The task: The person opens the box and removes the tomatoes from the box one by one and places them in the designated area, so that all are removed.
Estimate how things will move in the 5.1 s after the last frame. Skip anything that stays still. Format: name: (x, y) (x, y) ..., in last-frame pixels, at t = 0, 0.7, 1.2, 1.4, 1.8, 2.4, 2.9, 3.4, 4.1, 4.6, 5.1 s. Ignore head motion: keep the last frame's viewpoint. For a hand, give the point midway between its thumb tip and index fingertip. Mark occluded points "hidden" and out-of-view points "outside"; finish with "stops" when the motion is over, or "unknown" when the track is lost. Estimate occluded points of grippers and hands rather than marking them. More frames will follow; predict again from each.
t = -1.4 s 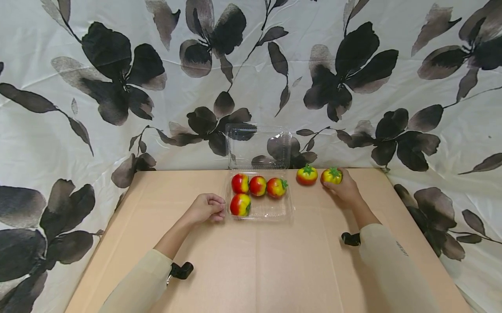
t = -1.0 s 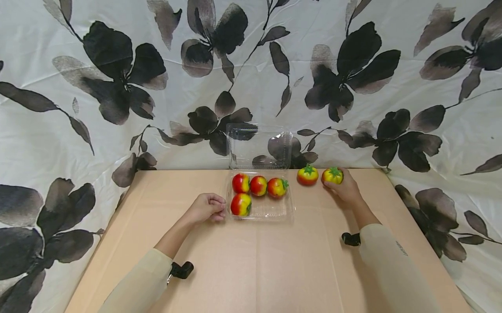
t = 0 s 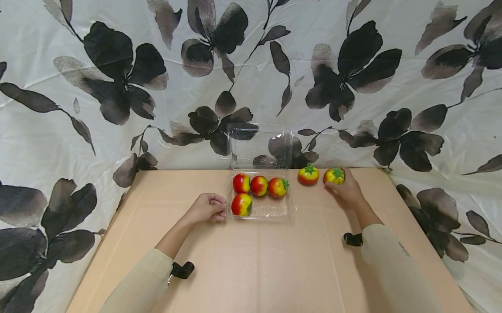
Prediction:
right hand: (335, 175) (333, 176) (333, 175) (332, 174) (333, 174) (343, 178) (343, 175) (314, 176) (280, 183) (273, 187) (274, 188)

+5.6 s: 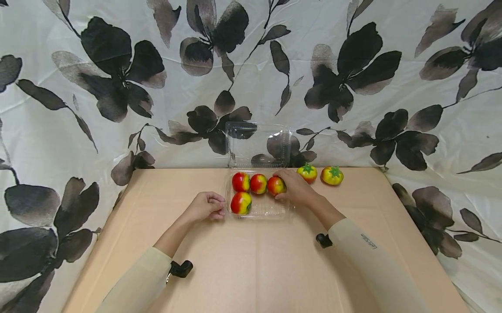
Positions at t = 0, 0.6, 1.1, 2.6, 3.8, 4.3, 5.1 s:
red and yellow tomato: (276, 185) (278, 183) (279, 181) (309, 186) (348, 172) (360, 170) (360, 176)
right hand: (273, 187) (274, 185) (276, 184) (304, 185) (346, 170) (361, 167) (363, 176)

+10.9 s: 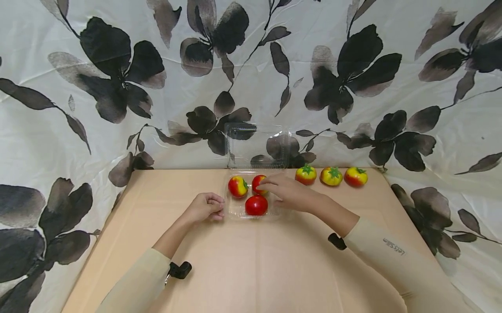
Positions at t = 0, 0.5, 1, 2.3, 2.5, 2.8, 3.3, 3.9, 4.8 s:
red and yellow tomato: (256, 205) (256, 205) (255, 206) (254, 205) (255, 202) (257, 198) (268, 188) (296, 180) (315, 190)
right hand: (264, 200) (252, 212) (247, 213) (248, 209) (248, 206) (251, 201) (265, 191) (293, 181) (315, 189)

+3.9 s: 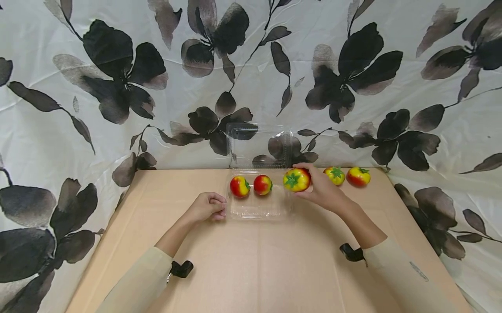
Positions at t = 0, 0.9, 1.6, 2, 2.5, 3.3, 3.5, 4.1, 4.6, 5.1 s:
red and yellow tomato: (297, 180) (317, 190) (315, 196) stops
right hand: (294, 181) (317, 189) (314, 196) (312, 194) (312, 194) (311, 194) (312, 194) (317, 189) (301, 183) (278, 182)

